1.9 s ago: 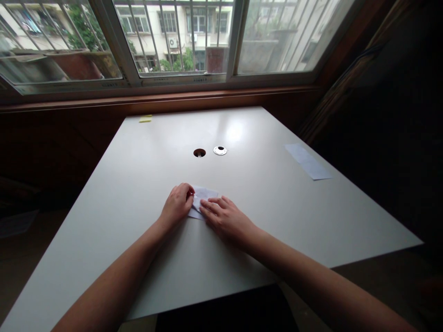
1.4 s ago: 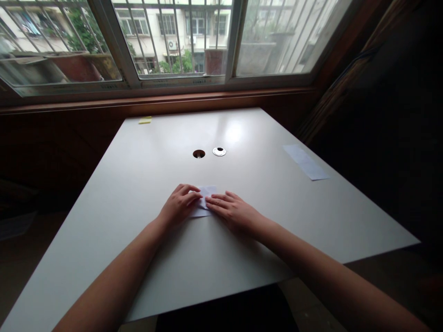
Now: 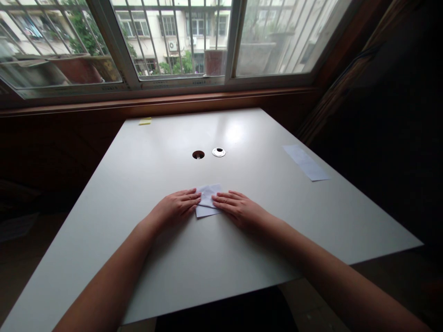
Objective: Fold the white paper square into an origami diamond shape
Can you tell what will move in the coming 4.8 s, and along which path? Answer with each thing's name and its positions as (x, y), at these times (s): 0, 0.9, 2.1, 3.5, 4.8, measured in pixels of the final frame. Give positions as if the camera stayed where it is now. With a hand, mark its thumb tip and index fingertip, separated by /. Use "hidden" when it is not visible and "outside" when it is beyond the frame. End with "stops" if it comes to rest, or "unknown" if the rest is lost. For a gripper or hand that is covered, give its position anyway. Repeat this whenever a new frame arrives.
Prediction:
left hand: (194, 207)/(203, 201) (203, 213)/(211, 208) (204, 212)/(212, 204) (201, 213)/(212, 206) (207, 216)/(207, 210)
right hand: (226, 212)/(212, 205) (226, 212)/(213, 204) (226, 212)/(213, 204) (231, 218)/(221, 213) (230, 221)/(216, 216)

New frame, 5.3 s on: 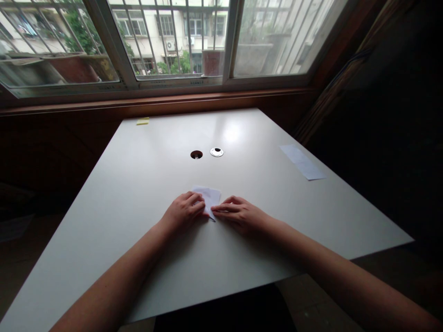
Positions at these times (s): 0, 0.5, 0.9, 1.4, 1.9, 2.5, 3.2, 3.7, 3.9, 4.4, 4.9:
left hand: (207, 214)/(204, 210) (208, 213)/(203, 210) (209, 214)/(205, 207) (206, 209)/(206, 197) (206, 207)/(207, 196) (206, 211)/(206, 212) stops
right hand: (228, 221)/(214, 215) (228, 222)/(213, 216) (227, 222)/(213, 216) (227, 221)/(213, 216) (228, 223)/(213, 217) (229, 224)/(213, 220) (226, 226)/(211, 221) (220, 230)/(208, 221) (218, 230)/(207, 221) (218, 228)/(210, 225) (223, 231)/(213, 228)

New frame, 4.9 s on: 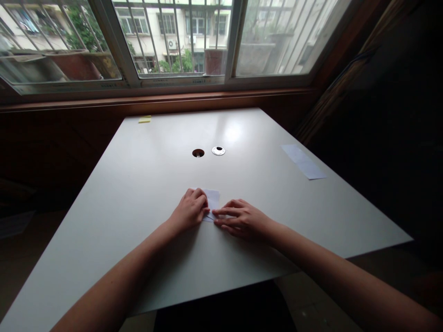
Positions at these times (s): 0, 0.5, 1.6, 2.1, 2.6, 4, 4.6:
left hand: (207, 208)/(207, 208) (208, 209)/(207, 208) (202, 202)/(207, 197) (207, 210)/(216, 205) (207, 209)/(214, 199) (200, 211)/(209, 202) (198, 208)/(210, 205)
right hand: (225, 227)/(215, 224) (228, 224)/(216, 216) (230, 223)/(221, 221) (234, 221)/(225, 218) (229, 218)/(218, 210) (226, 218)/(215, 211) (223, 218)/(213, 213)

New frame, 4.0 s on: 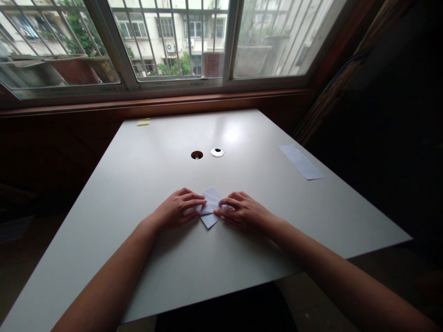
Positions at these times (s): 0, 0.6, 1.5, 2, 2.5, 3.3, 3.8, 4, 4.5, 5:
left hand: (199, 213)/(208, 204) (197, 210)/(209, 207) (196, 210)/(206, 207) (198, 214)/(205, 205) (194, 204)/(202, 201) (196, 202)/(202, 194) (196, 202)/(202, 196) (198, 206)/(203, 204) (200, 212)/(208, 206) (200, 211)/(208, 208)
right hand: (225, 220)/(214, 213) (222, 219)/(212, 215) (212, 224)/(203, 218) (221, 218)/(210, 212) (217, 222)/(207, 217) (217, 229)/(204, 224) (217, 230)/(204, 226) (218, 225)/(206, 221) (222, 214)/(213, 211) (221, 218)/(214, 215)

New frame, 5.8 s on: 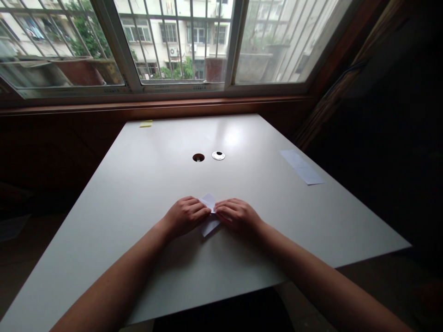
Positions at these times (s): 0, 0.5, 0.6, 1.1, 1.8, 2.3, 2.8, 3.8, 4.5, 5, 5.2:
folded white paper square: (210, 212) (211, 213) (211, 212) (206, 208) (208, 210) (206, 208) (210, 211) (212, 209) (212, 206) (207, 204) (208, 204)
left hand: (208, 215)/(209, 214) (207, 215)/(209, 214) (207, 215)/(208, 213) (199, 210)/(203, 208) (203, 213)/(206, 211) (201, 212)/(204, 209) (205, 214)/(209, 212) (199, 210)/(204, 208) (194, 206)/(199, 200) (195, 207)/(206, 203) (196, 211)/(206, 200)
right hand: (221, 216)/(216, 215) (221, 215)/(218, 214) (223, 215)/(220, 215) (230, 210)/(227, 211) (225, 211)/(223, 211) (230, 207)/(229, 208) (223, 214)/(219, 211) (227, 210)/(223, 209) (227, 208)/(225, 208) (221, 219)/(214, 216) (220, 224)/(210, 220)

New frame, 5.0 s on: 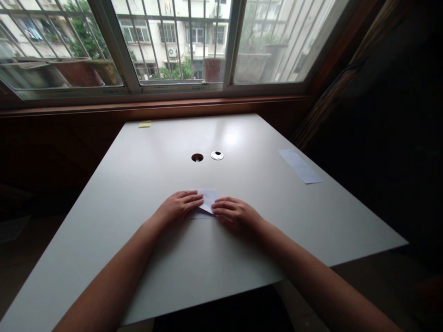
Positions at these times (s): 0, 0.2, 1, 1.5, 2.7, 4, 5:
left hand: (194, 207)/(205, 203) (195, 210)/(204, 199) (200, 211)/(205, 198) (205, 217)/(206, 195) (194, 199)/(195, 185) (199, 211)/(206, 208) (200, 209)/(204, 205)
right hand: (219, 218)/(212, 215) (218, 223)/(208, 219) (219, 231)/(211, 229) (218, 225)/(209, 222) (218, 229)/(210, 227) (221, 223)/(212, 221) (218, 217)/(210, 210)

